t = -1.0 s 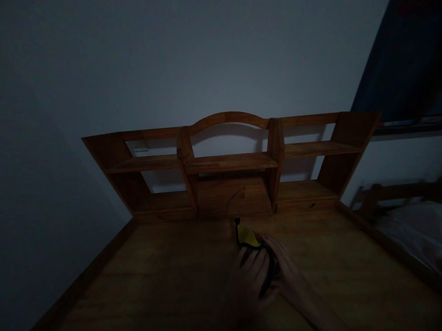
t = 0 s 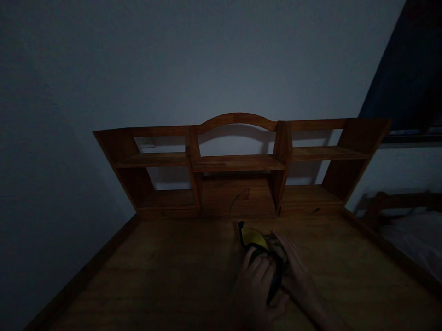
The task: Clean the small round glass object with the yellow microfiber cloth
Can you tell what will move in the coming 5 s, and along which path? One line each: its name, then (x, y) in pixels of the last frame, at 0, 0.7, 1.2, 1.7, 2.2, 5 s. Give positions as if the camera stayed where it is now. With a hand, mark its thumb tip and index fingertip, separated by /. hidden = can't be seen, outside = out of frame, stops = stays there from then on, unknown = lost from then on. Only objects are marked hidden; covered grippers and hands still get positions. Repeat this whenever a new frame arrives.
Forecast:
yellow and gray microfiber cloth: (258, 249) (256, 247) (254, 244) (255, 247) (253, 246) (258, 262)
small round glass object: (276, 250) (274, 251) (274, 248) (273, 247) (270, 247) (253, 249)
left hand: (288, 297)/(280, 262) (283, 287)/(276, 269) (284, 289)/(277, 257) (272, 276)/(276, 265) (270, 277)/(272, 270) (257, 277)/(252, 260)
right hand: (281, 264)/(279, 239) (284, 263)/(276, 242) (283, 263)/(274, 242) (286, 265)/(276, 244) (283, 266)/(273, 246) unknown

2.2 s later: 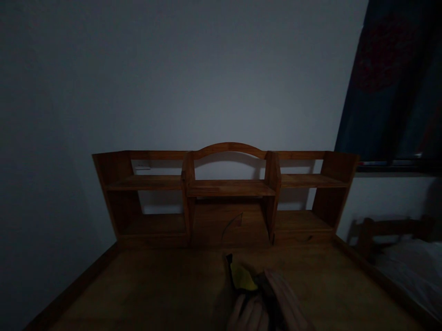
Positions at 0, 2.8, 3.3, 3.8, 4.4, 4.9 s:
yellow and gray microfiber cloth: (247, 282) (252, 303) (255, 319) (253, 314) hidden hidden
small round glass object: (264, 283) (246, 286) (249, 292) (244, 287) (254, 290) (261, 282)
left hand: (265, 323)/(267, 313) (250, 324)/(246, 301) (250, 322)/(246, 299) (243, 306)/(238, 288) unknown

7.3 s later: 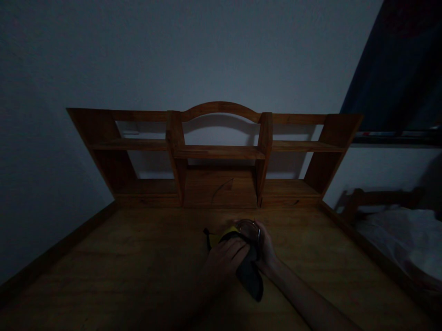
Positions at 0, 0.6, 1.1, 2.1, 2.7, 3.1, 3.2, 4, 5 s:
right hand: (256, 220)/(241, 222) (255, 220)/(244, 221) (250, 222)/(235, 224) (251, 220)/(242, 222) (249, 221)/(241, 223) (248, 221)/(239, 223) (248, 221)/(239, 223) (250, 220)/(243, 221) (247, 223)/(240, 223)

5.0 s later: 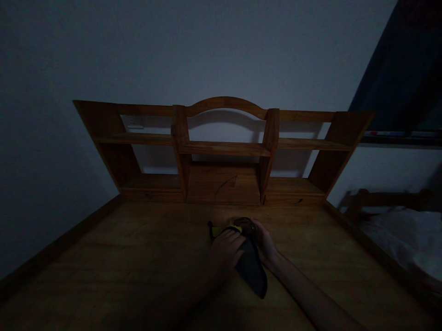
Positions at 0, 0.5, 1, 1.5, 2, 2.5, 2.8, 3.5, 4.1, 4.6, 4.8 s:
left hand: (241, 248)/(247, 239) (241, 246)/(252, 235) (241, 247)/(252, 235) (241, 249)/(253, 236) (243, 250)/(254, 237) (244, 250)/(254, 237) (244, 248)/(255, 237) (245, 245)/(250, 225) (248, 248)/(248, 239) stops

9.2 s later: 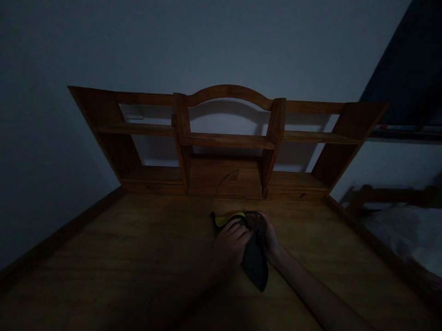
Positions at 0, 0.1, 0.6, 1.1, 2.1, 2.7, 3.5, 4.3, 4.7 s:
small round glass object: (255, 223) (254, 223) (252, 223) (251, 221) (244, 218) (246, 222) (253, 226) (260, 231) (255, 228)
left hand: (248, 242)/(256, 235) (247, 240)/(257, 233) (245, 241)/(249, 233) (244, 241)/(248, 227) (247, 231)/(246, 226) (251, 236)/(245, 230) (250, 246)/(254, 235) (257, 260)/(257, 236) (255, 253)/(250, 235)
right hand: (257, 210)/(251, 213) (258, 211)/(252, 213) (255, 210)/(246, 214) (258, 209)/(243, 213) (253, 219)/(248, 204) (250, 217)/(246, 213) unknown

